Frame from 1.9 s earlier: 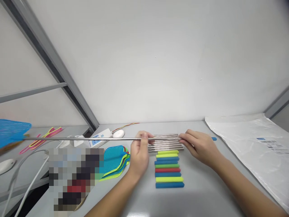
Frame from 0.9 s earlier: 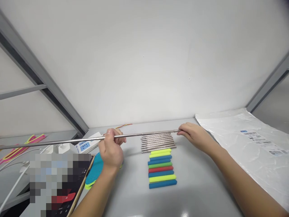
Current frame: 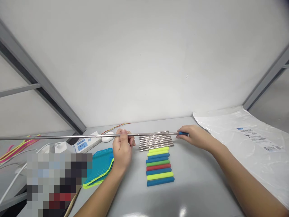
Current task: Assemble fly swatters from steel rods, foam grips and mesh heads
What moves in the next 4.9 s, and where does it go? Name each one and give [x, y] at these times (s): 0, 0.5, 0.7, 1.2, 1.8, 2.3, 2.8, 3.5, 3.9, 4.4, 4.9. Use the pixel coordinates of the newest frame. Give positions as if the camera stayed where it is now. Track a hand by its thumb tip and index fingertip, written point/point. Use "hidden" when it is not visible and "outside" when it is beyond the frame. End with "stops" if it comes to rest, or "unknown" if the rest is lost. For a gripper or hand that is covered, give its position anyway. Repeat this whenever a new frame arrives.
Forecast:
blue telescopic fly swatter: [90, 136] [90, 136] [91, 139] [85, 145] [92, 136] [98, 145] [107, 150] [131, 135] [133, 147] [147, 139] [157, 130]
left hand: [125, 130]/[129, 138] [121, 128]/[127, 141] [117, 129]/[125, 142] [143, 139]/[147, 152] [115, 129]/[122, 140] [132, 134]/[138, 148] [150, 143]/[154, 158] [121, 129]/[125, 141] [146, 140]/[149, 153] [131, 139]/[142, 148] [120, 128]/[125, 132]
right hand: [178, 135]/[178, 137] [175, 133]/[174, 134] [174, 133]/[175, 135] [163, 146]/[168, 148] [175, 136]/[179, 139] [175, 131]/[183, 138] [164, 144]/[172, 150] [176, 133]/[183, 137] [166, 144]/[170, 147] [169, 139]/[174, 143] [177, 133]/[184, 138]

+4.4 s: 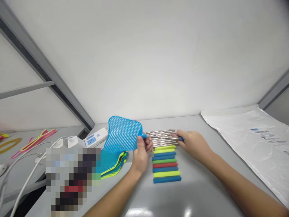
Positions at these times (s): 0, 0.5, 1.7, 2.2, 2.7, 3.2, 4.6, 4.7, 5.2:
blue telescopic fly swatter: [154, 136] [164, 127] [158, 127] [159, 131] [164, 130] [154, 128] stops
left hand: [139, 136]/[149, 145] [127, 125]/[132, 128] [124, 128]/[130, 124] [133, 126]/[130, 121] [132, 128]/[134, 122] [157, 143]/[158, 138] [181, 173]/[178, 170] [184, 184]/[178, 174] [183, 187]/[178, 179]
right hand: [177, 137]/[181, 141] [185, 132]/[192, 137] [178, 132]/[176, 135] [176, 136]/[178, 138] [179, 132]/[181, 137] [164, 124]/[165, 127] [177, 144]/[177, 145] [177, 144]/[177, 145] [177, 145]/[179, 147]

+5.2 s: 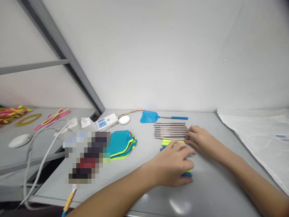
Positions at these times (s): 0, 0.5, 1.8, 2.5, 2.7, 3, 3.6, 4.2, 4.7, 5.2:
steel telescopic rod: [172, 139] [188, 130] [198, 146] [203, 145] [203, 143] [205, 142] [205, 145] [192, 134] [184, 137] [183, 142]
blue foam grip: [184, 175] [190, 183] [185, 155] [180, 143] [181, 145] [176, 142] [174, 140] [172, 139] [167, 137] [170, 142]
left hand: [192, 181]/[186, 172] [204, 187]/[193, 177] [186, 155]/[191, 154] [184, 148]/[184, 143] [184, 150]/[180, 151] [180, 145]/[177, 146] [177, 151]/[176, 152] [178, 141]/[172, 143] [173, 139]/[167, 141] [176, 144]/[168, 147]
right hand: [187, 139]/[189, 142] [202, 123]/[199, 123] [185, 150]/[182, 148] [189, 141]/[185, 140] [189, 146]/[184, 139] [187, 142]/[186, 141] [176, 153]/[178, 145] [203, 124]/[200, 124] [193, 139]/[194, 144] [187, 142]/[192, 150]

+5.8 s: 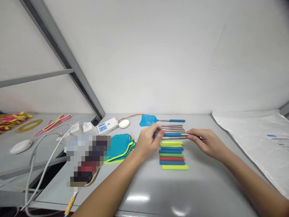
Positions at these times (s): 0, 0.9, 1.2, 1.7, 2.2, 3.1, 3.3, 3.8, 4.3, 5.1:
steel telescopic rod: [178, 134] [195, 139] [191, 137] [139, 124] [143, 126] [177, 139] [180, 139] [182, 142] [179, 145] [175, 142]
blue foam grip: [167, 135] [183, 148] [182, 146] [140, 136] hidden hidden [173, 153] [172, 163] [166, 166] [157, 159]
blue mesh swatter head: [119, 145] [119, 145] [119, 145] [119, 145] [141, 135] [186, 114] [189, 114] [193, 113] [197, 117] [197, 120]
left hand: [164, 132]/[163, 133] [179, 152]/[174, 158] [185, 152]/[181, 153] [141, 125]/[150, 137] [144, 129]/[151, 140] [179, 141]/[182, 147] [181, 143]/[183, 150] [181, 143]/[188, 154] [178, 141]/[186, 154] [172, 139]/[180, 148]
right hand: [189, 137]/[186, 140] [196, 137]/[196, 139] [194, 133]/[195, 133] [144, 121]/[147, 123] unknown

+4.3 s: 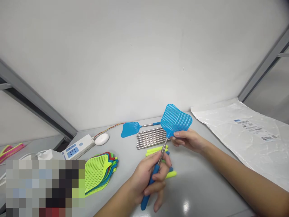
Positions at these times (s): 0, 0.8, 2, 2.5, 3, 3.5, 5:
steel telescopic rod: [162, 155] [157, 153] [144, 142] [151, 139] [155, 139] [153, 142] [151, 143]
blue foam grip: [150, 186] [139, 180] [155, 162] [165, 143] [167, 143] [164, 145] hidden
blue mesh swatter head: [175, 120] [176, 123] [124, 110] [117, 133] [125, 135] [119, 137] [116, 133]
left hand: [161, 151]/[169, 164] [154, 150]/[162, 160] [139, 136]/[149, 135] [121, 132]/[128, 128] [139, 136]/[143, 134] [138, 138]/[147, 139] [142, 139]/[157, 142]
right hand: [174, 134]/[183, 142] [170, 133]/[182, 144] [153, 161]/[155, 158] [161, 144]/[159, 143] [163, 143]/[165, 144] [161, 146]/[162, 147] [163, 152]/[165, 150]

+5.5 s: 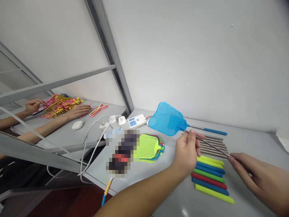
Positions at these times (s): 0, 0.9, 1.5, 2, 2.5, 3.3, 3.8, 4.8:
steel telescopic rod: [211, 145] [200, 136] [191, 134] [198, 123] [201, 125] [196, 138] [206, 127] [192, 113]
blue mesh swatter head: [167, 119] [150, 106] [143, 105] [144, 85] [129, 59] [129, 86] [152, 72] [159, 54]
left hand: [192, 129]/[205, 137] [201, 131]/[208, 139] [209, 136]/[214, 143] [238, 137]/[242, 143] [225, 131]/[233, 140] [223, 146]/[230, 153] [216, 124]/[224, 131] [209, 113]/[207, 123]

